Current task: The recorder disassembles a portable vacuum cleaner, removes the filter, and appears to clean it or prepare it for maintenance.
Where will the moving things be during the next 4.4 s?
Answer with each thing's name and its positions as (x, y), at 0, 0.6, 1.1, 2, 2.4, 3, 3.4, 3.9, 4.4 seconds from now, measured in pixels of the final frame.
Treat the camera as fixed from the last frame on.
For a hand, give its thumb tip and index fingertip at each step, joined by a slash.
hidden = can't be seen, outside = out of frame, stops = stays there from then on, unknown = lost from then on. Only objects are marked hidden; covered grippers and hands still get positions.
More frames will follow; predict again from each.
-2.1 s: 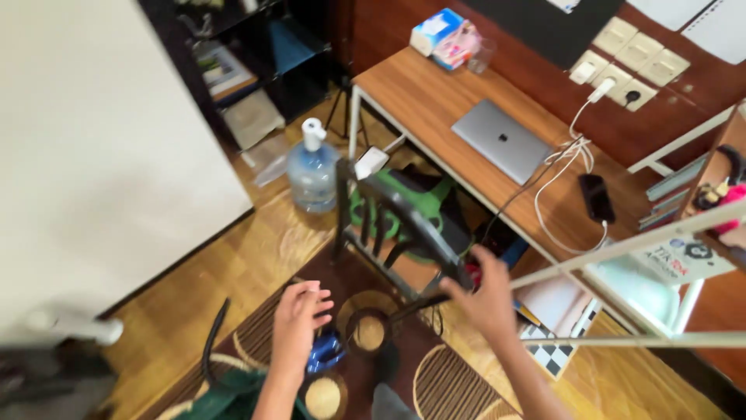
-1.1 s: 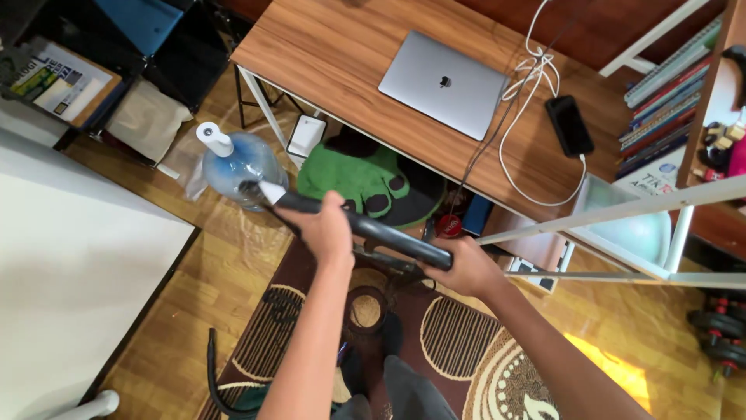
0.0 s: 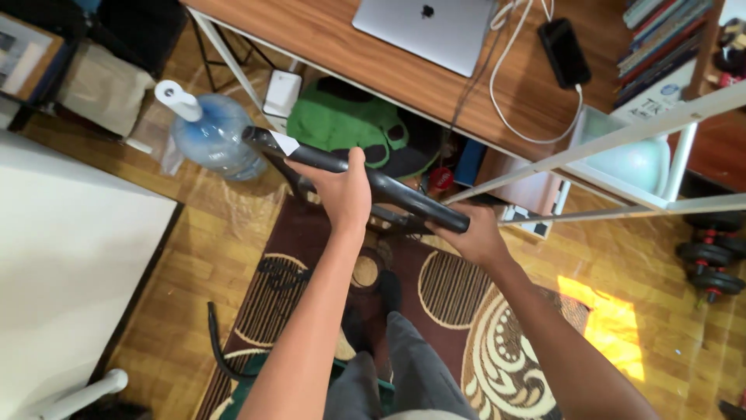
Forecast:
black wooden chair: (367, 181) (352, 178) (361, 180) (448, 139) stops
left hand: (353, 147)/(284, 154) (319, 147)/(258, 143) (331, 149)/(266, 157) (368, 188)/(347, 185) (481, 254)/(474, 254) (471, 202)/(469, 199) (482, 176)/(479, 172) (520, 153)/(512, 144) (534, 136)/(527, 131)
right hand: (429, 225)/(437, 213) (411, 222)/(418, 211) (416, 219)/(424, 210) (497, 181)/(479, 179) (526, 173)/(515, 181) (481, 198)/(478, 198) (518, 178)/(517, 175) (544, 136)/(545, 136) (570, 114)/(577, 112)

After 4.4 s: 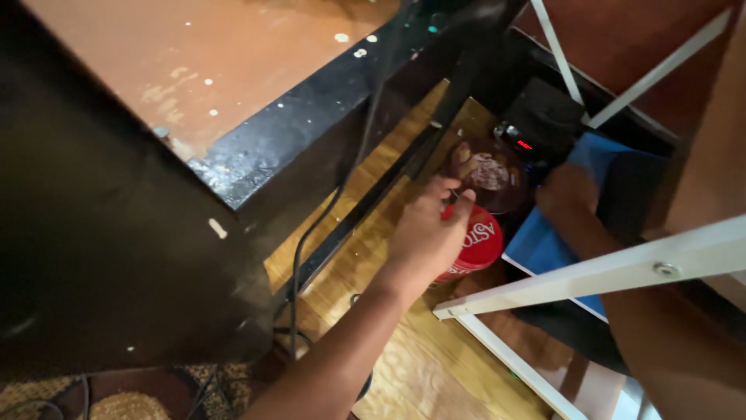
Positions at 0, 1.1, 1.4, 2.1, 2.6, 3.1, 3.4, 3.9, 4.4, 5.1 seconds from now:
left hand: (470, 194)/(455, 184) (504, 183)/(490, 171) (493, 189)/(482, 180) outside unknown
right hand: (542, 185)/(556, 183) (562, 140)/(549, 152) (568, 131)/(554, 138) (427, 338)/(413, 360) outside outside outside outside outside outside

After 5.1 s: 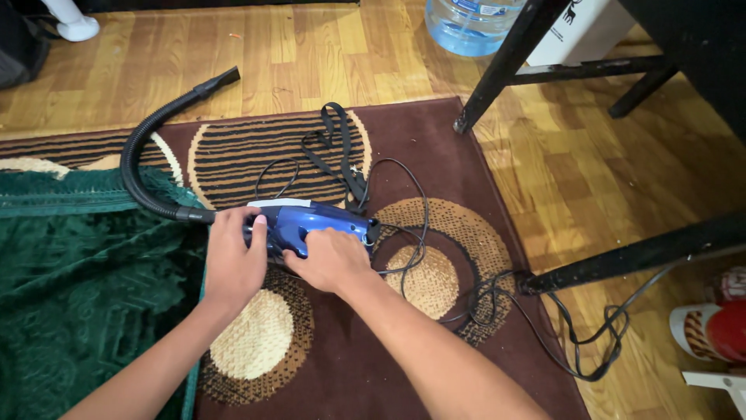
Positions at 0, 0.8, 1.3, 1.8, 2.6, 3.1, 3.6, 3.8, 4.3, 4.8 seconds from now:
blue handheld vacuum cleaner: (297, 228) (300, 218) (299, 221) (296, 218) (293, 217) (293, 215) (308, 215) (308, 214) (317, 209) (319, 204)
left hand: (258, 219)/(254, 213) (286, 212)/(243, 193) (284, 204)/(245, 192) (284, 201)/(244, 191) (281, 198)/(243, 187) (281, 197)/(244, 185) (315, 201)/(325, 192) (318, 204)/(325, 189) (328, 220)/(306, 182) (333, 211)/(305, 189)
right hand: (285, 257)/(313, 257) (285, 243)/(312, 239) (293, 232)/(313, 228) (293, 230)/(309, 225) (287, 227)/(309, 219) (287, 229)/(320, 219) (419, 168)/(403, 172) (444, 190)/(421, 198) (440, 188)/(418, 197) (438, 192)/(416, 204)

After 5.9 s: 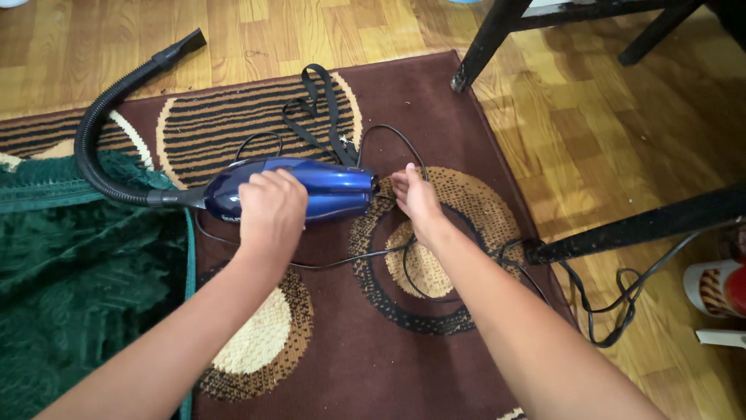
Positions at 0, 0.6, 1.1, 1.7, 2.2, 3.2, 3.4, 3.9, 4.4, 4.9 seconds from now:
left hand: (275, 190)/(276, 196) (271, 186)/(265, 188) (298, 192)/(271, 192) (299, 191)/(270, 193) (301, 189)/(273, 189) stops
right hand: (412, 165)/(394, 174) (414, 169)/(394, 174) (410, 179)/(391, 184) (414, 181)/(394, 187) (415, 182)/(395, 188) (417, 185)/(396, 191) (417, 186)/(396, 192) (416, 188)/(396, 194) (416, 188)/(396, 193) (415, 188)/(409, 188)

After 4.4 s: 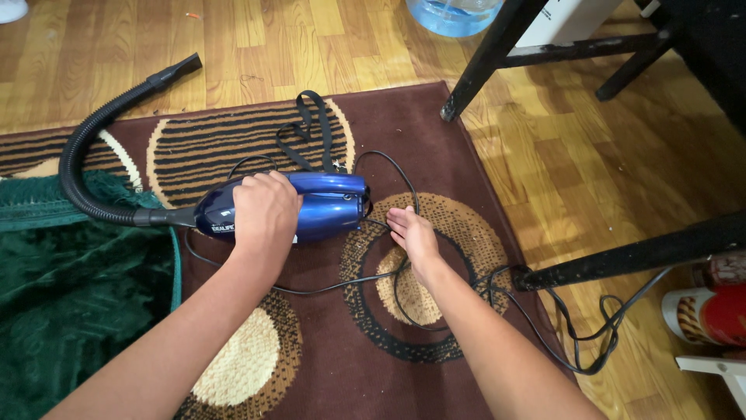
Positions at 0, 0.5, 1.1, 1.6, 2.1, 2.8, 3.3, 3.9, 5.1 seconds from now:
blue handheld vacuum cleaner: (280, 208) (280, 209) (282, 213) (284, 213) (285, 213) (291, 225) (271, 176) hidden hidden
left hand: (300, 197)/(271, 195) (300, 199)/(272, 195) (301, 204)/(274, 201) (304, 205)/(276, 202) (304, 207)/(275, 199) (305, 223)/(306, 193) (289, 152)/(272, 126) unknown
right hand: (410, 207)/(391, 210) (410, 207)/(403, 206) (439, 188)/(430, 177) (439, 191)/(436, 190) (439, 215)/(423, 215) (461, 230)/(443, 231) (424, 154)/(400, 173) unknown

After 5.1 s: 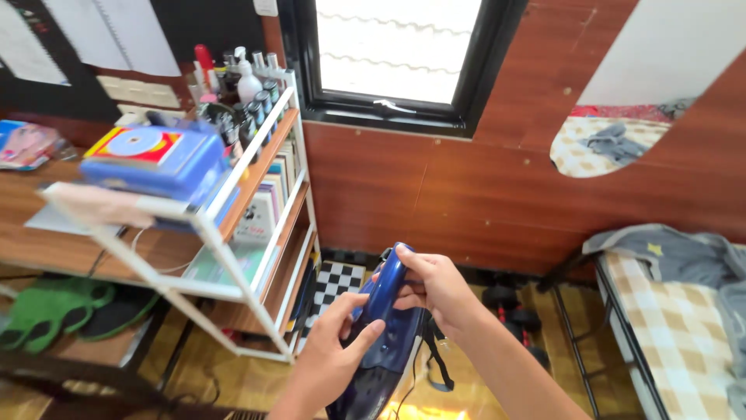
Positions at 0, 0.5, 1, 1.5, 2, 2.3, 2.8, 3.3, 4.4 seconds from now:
blue handheld vacuum cleaner: (379, 338) (368, 188) (352, 146) (350, 148) (346, 131) (348, 133) (350, 124) (362, 89) (371, 80)
black-framed hinged window: (394, 49) (394, 49) (414, 34) (405, 37) (410, 30) (434, 15) (464, 13) (434, 25) (442, 36)
left hand: (380, 323)/(368, 303) (378, 178)/(374, 177) (353, 139)/(351, 142) (347, 144)/(346, 147) (346, 125)/(340, 131) (346, 128)/(338, 133) (346, 121)/(337, 126) (363, 68)/(361, 80) (372, 66)/(371, 72)
right hand: (401, 245)/(384, 269) (389, 131)/(377, 153) (399, 97)/(404, 92) (393, 81)/(404, 87) (386, 58)/(388, 63) (420, 25)/(420, 31) (436, 8)/(439, 17) (416, 45)/(417, 60) (426, 53)/(424, 73)

